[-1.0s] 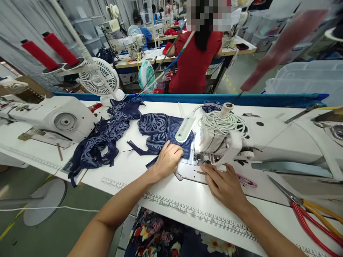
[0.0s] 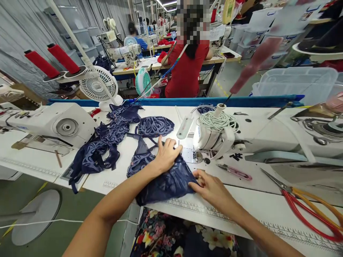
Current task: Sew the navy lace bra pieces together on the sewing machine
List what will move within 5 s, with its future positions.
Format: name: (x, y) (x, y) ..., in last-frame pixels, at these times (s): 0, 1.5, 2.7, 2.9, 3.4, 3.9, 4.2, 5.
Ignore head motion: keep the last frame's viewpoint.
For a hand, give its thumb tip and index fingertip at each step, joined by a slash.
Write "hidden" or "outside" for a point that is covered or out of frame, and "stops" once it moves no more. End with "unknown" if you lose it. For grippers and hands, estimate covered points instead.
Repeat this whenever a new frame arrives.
navy lace bra: (163, 175) (171, 161) (158, 186) (155, 158) (159, 150) (161, 148) (166, 145) (168, 147)
left hand: (170, 150)/(179, 146) (192, 160)/(191, 144) (168, 218)/(164, 217) (159, 161)/(163, 160) (181, 177)/(188, 172) (196, 177)/(191, 153) (199, 172)/(197, 148) (186, 167)/(186, 170)
right hand: (188, 180)/(192, 180) (203, 175)/(195, 169) (162, 140)/(155, 143) (154, 150)/(144, 139) (193, 189)/(185, 188) (201, 174)/(204, 178) (201, 180)/(200, 180) (194, 173)/(196, 179)

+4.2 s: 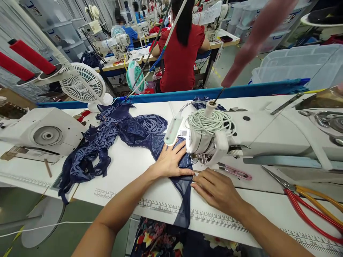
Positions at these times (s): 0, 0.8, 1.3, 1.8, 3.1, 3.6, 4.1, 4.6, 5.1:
navy lace bra: (158, 146) (159, 149) (160, 149) (164, 146) (152, 154) (153, 151) (107, 172) (168, 248) (195, 180)
left hand: (194, 174)/(191, 148) (180, 170)/(180, 173) (180, 169)/(185, 165) (179, 167)/(188, 162) (167, 179)/(174, 171) (150, 157)/(142, 157) (97, 165)/(94, 161) outside (151, 191)/(155, 188)
right hand: (196, 184)/(195, 184) (188, 177)/(190, 183) (204, 189)/(196, 184) (199, 175)/(191, 168) unknown

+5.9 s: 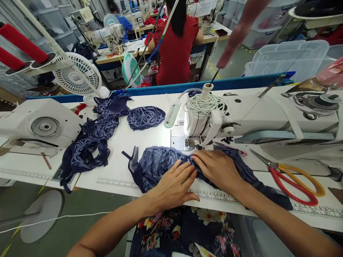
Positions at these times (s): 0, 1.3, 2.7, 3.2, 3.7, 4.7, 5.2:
left hand: (200, 202)/(196, 173) (183, 169)/(187, 164) (197, 197)/(194, 173) (190, 179)/(193, 168) (181, 168)/(186, 159) stops
right hand: (195, 159)/(195, 156) (200, 162)/(188, 158) (186, 153)/(192, 156) (198, 157)/(193, 154) (194, 169)/(190, 160) stops

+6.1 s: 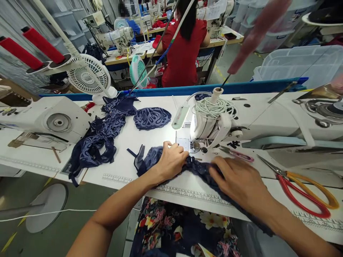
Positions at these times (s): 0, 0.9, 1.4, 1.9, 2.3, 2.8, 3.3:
navy lace bra: (190, 164) (165, 182) (160, 179) (134, 130) (163, 152) (164, 148) (168, 147)
left hand: (184, 159)/(185, 156) (161, 166)/(163, 167) (157, 162)/(159, 168) (137, 142)/(145, 142) (184, 170)/(184, 169) (187, 170)/(186, 159) (193, 167)/(190, 158)
right hand: (210, 168)/(209, 170) (172, 167)/(174, 170) (170, 167)/(174, 173) (148, 133)/(145, 134) (193, 157)/(185, 156) (200, 156)/(192, 153) (202, 156)/(201, 157)

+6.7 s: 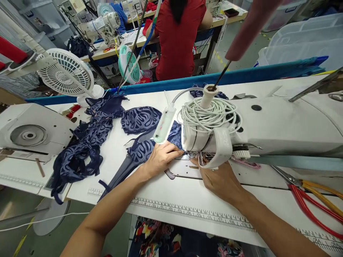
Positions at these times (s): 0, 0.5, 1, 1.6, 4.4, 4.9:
navy lace bra: (155, 143) (152, 144) (155, 168) (177, 186) hidden hidden
left hand: (174, 153)/(182, 153) (173, 150)/(175, 151) (163, 167)/(164, 169) (170, 170)/(174, 161) outside outside
right hand: (206, 164)/(190, 160) (204, 163)/(193, 163) (154, 186)/(162, 188) (211, 189)/(202, 176) unknown

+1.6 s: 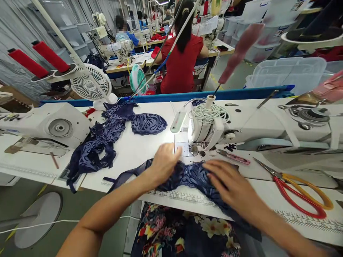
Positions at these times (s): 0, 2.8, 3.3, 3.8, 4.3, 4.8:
navy lace bra cup piece: (148, 124) (148, 124) (148, 124) (148, 124) (151, 124) (159, 146)
left hand: (179, 162)/(182, 155) (316, 227)/(342, 236) outside (172, 164)/(178, 162) (153, 124)/(152, 126) (162, 148)/(161, 152)

